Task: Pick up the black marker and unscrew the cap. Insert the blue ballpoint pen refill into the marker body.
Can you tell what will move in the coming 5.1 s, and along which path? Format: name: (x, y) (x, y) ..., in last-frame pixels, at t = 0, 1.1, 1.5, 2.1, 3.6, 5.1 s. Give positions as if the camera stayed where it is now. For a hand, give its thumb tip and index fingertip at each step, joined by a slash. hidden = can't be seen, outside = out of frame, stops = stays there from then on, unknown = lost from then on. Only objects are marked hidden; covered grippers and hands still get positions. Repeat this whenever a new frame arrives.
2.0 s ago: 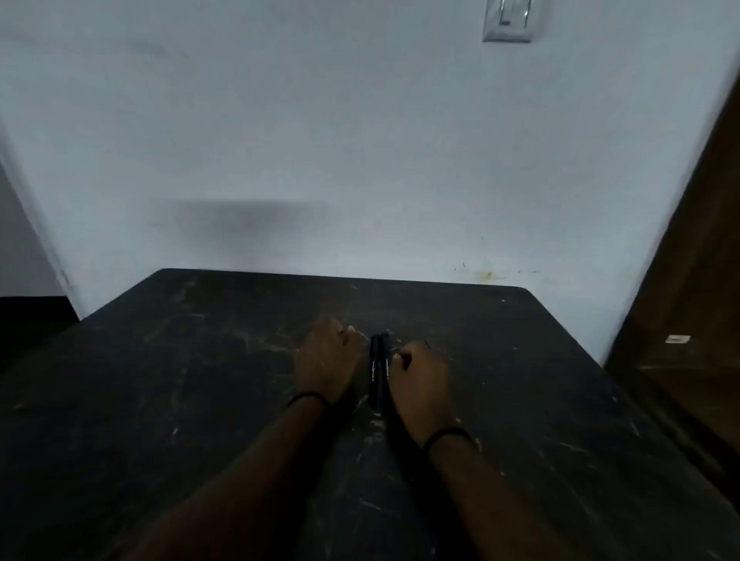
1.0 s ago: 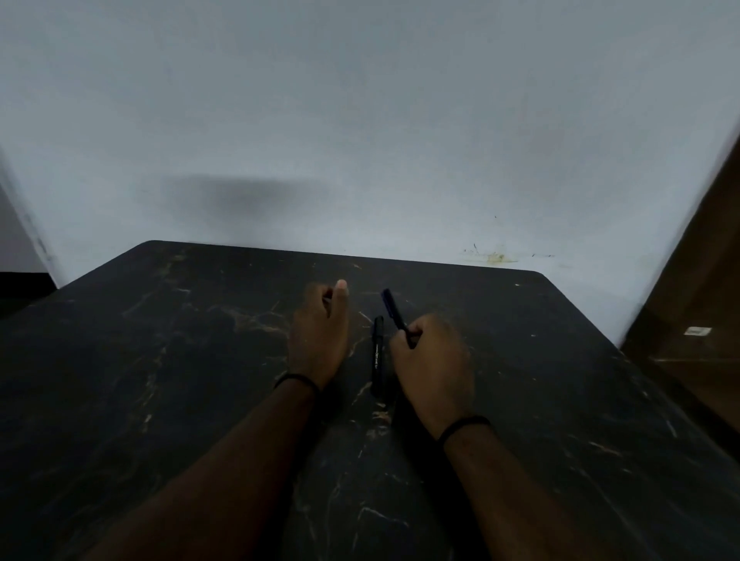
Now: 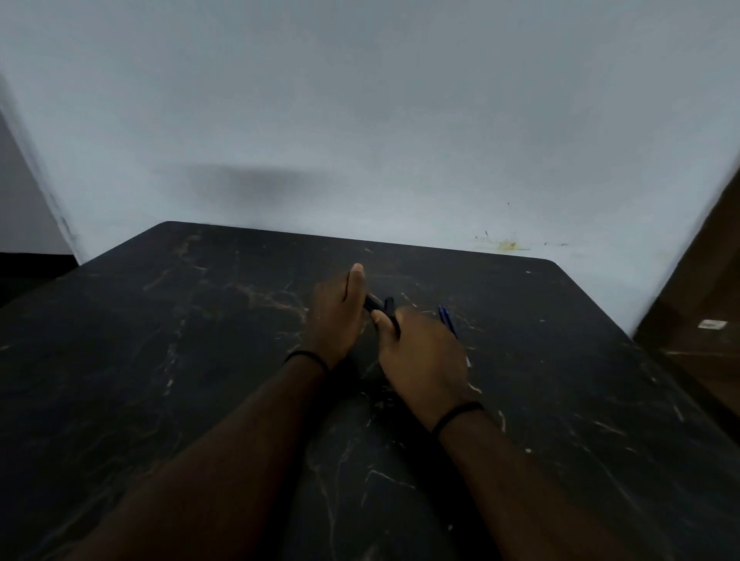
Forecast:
black pen barrel: (388, 318) (421, 309) (390, 327) (387, 323) (386, 323) (417, 321)
black pen cap: (370, 302) (329, 274) hidden hidden hidden hidden
black pen grip section with blue tip: hidden (407, 276) (375, 286) (372, 280) (375, 295) (326, 322)
left hand: (355, 267)/(359, 305) (343, 262)/(348, 271) (369, 277)/(393, 274) (372, 273)/(382, 282) (379, 284)/(380, 292) (297, 299)/(283, 308)
right hand: (379, 309)/(391, 336) (411, 299)/(401, 305) (384, 305)/(360, 321) (387, 301)/(366, 320) (393, 306)/(376, 324) (400, 308)/(396, 320)

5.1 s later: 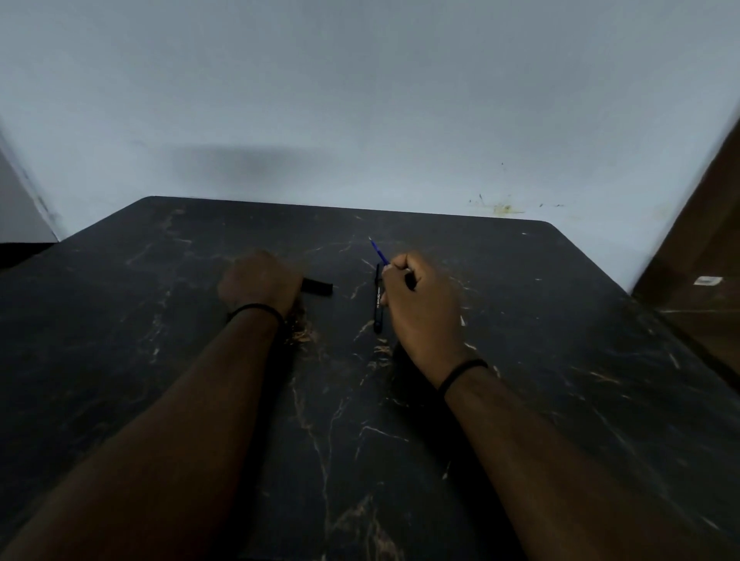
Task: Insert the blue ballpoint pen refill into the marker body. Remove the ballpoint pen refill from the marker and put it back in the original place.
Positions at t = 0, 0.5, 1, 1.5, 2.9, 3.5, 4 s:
black pen barrel: (408, 279) (429, 262) (415, 276) (385, 250) stops
black pen grip section with blue tip: (316, 287) (307, 284) (293, 279) stops
blue pen refill: (380, 253) (413, 228) (418, 214) (471, 209) (457, 284) stops
left hand: (286, 266)/(272, 276) (355, 230)/(346, 244) (418, 273)/(427, 267) (393, 262)/(392, 259) stops
right hand: (391, 267)/(388, 280) (414, 243)/(409, 248) (417, 233)/(415, 231) (466, 223)/(466, 230) (463, 294)/(462, 300) (467, 296)/(458, 299) (462, 288)/(460, 301)

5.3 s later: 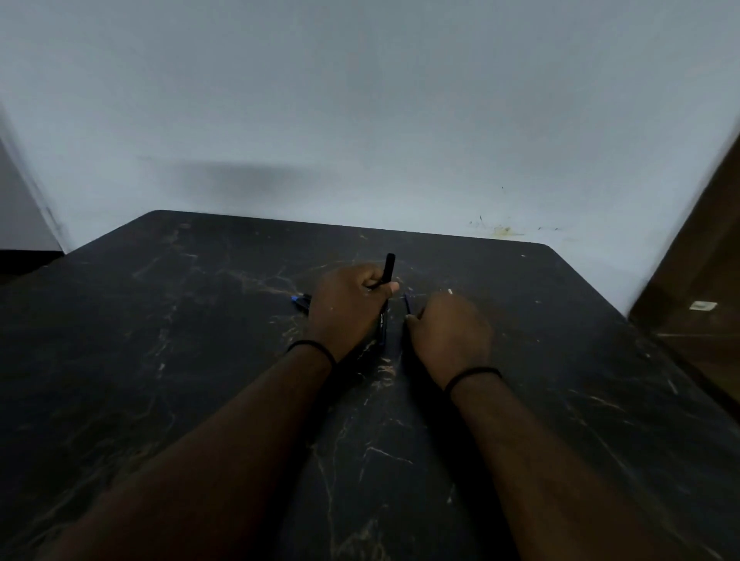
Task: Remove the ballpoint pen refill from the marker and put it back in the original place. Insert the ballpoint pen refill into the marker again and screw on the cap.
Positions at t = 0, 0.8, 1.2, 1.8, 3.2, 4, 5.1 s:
black pen barrel: (387, 271) (376, 267) (387, 275) (426, 275) (406, 301) (405, 305) (409, 298)
black pen grip section with blue tip: (301, 298) (301, 298) (301, 298) hidden (325, 311) (346, 260) (378, 273)
blue pen refill: (408, 308) (434, 241) (444, 248) (448, 238) (415, 254) (371, 282) (390, 283)
left hand: (394, 284)/(391, 284) (381, 275)/(378, 276) (389, 279)/(389, 276) (368, 252)/(353, 279) (310, 280)/(302, 281) (332, 244)/(350, 260) (365, 260)/(373, 275)
right hand: (408, 309)/(424, 315) (420, 266)/(422, 254) (421, 257)/(424, 251) (428, 258)/(429, 260) (402, 277)/(405, 280) (387, 294)/(384, 299) (392, 295)/(397, 299)

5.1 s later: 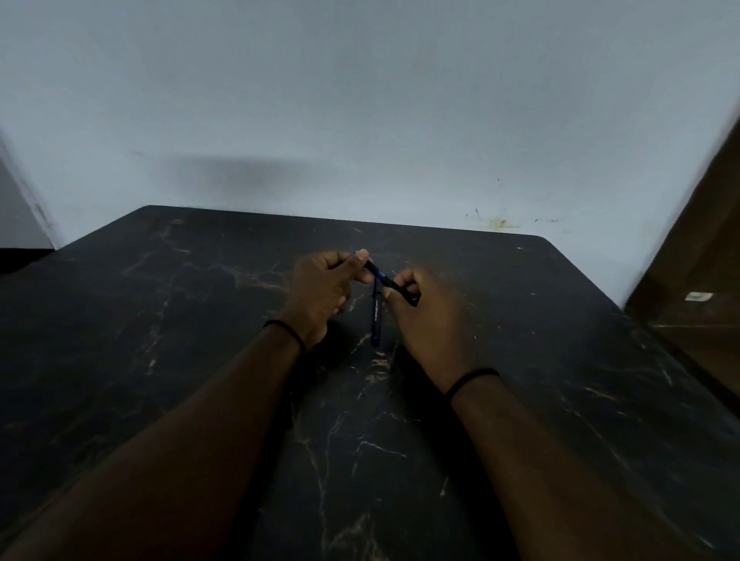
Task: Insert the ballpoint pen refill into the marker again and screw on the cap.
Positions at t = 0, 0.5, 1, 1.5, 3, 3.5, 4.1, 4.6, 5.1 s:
left hand: (358, 253)/(366, 269) (358, 252)/(364, 270) (360, 253)/(365, 271) (361, 254)/(365, 272) (362, 254)/(366, 274) (371, 256)/(368, 278) (367, 255)/(370, 267) (320, 222)/(337, 255) (319, 282)/(301, 295)
right hand: (386, 288)/(391, 292) (387, 289)/(390, 291) (386, 281)/(390, 287) (380, 292)/(396, 284) (384, 280)/(393, 285) (387, 295)/(392, 298) (381, 290)/(389, 305) (381, 280)/(376, 304) (382, 280)/(381, 302)

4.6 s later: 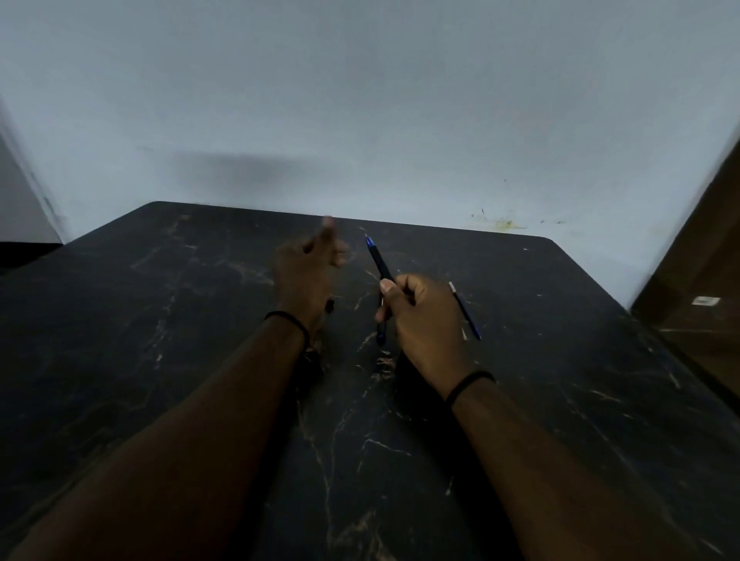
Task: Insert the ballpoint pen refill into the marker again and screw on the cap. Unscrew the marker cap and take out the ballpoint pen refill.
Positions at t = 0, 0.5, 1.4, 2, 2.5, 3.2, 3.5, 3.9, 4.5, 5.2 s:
black pen barrel: (395, 290) (400, 289) (393, 297) (396, 294) (393, 295) (394, 298) (391, 299) (420, 274) (397, 298) (398, 290)
black pen cap: (330, 305) (328, 301) (331, 263) (359, 270) (356, 270) (357, 275) (358, 276) (404, 239) (391, 279) (392, 277)
black pen grip section with blue tip: (375, 253) (374, 255) (359, 280) hidden hidden hidden hidden hidden hidden hidden
black pen with white lettering: (380, 323) (380, 323) (380, 323) (380, 323) (380, 323) (380, 323) (380, 323) (380, 323) (344, 279) (339, 272)
black pen cap: (385, 284) (385, 284) (385, 284) (385, 284) (385, 284) (385, 284) (385, 284) (385, 284) (337, 255) (336, 248)
left hand: (327, 220)/(343, 253) (325, 280)/(307, 293) (319, 245)/(331, 255) (350, 244)/(353, 271) (344, 243)/(350, 267) (347, 248)/(351, 271) (348, 248)/(354, 271) (377, 255)/(361, 292) (346, 278)/(339, 295) (349, 272)/(342, 297)
right hand: (388, 279)/(382, 302) (388, 278)/(387, 300) (382, 294)/(378, 288) (387, 281)/(381, 286) (386, 287)/(379, 304) (384, 292)/(384, 305) (381, 294)/(386, 308) (415, 274)/(420, 295) (391, 294)/(404, 314) (392, 282)/(404, 304)

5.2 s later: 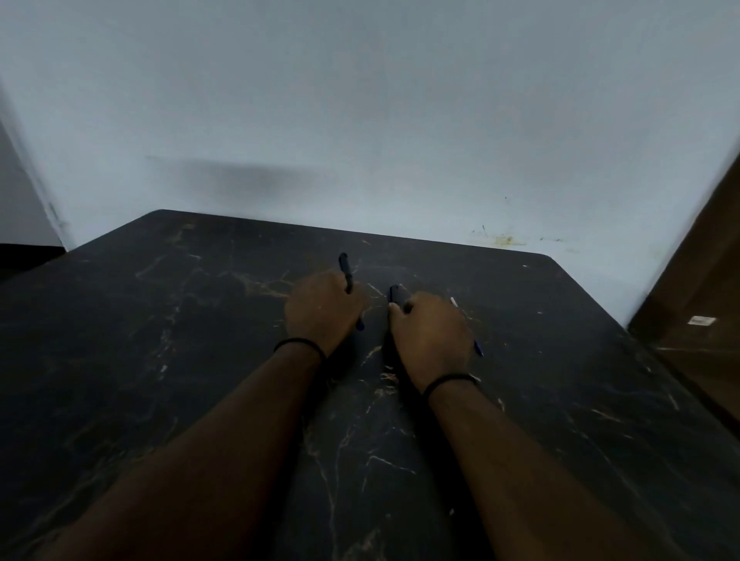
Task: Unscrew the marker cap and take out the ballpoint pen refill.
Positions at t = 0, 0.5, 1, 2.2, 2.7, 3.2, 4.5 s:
black pen with white lettering: (351, 293) (419, 295) (395, 301) (387, 309) (402, 311) (408, 304) (394, 299)
black pen cap: (345, 265) (430, 241) (368, 285) (365, 291) (324, 300) (332, 302) hidden
left hand: (353, 286)/(346, 311) (415, 289)/(413, 288) (360, 240)/(365, 277) (352, 249)/(354, 292) (314, 268)/(292, 285) (322, 256)/(312, 276) (379, 264)/(390, 267)
right hand: (396, 297)/(407, 319) (421, 262)/(420, 261) (373, 297)/(379, 291) (373, 299)/(390, 331) (386, 297)/(397, 321) (398, 293)/(399, 313) (391, 293)/(378, 301)

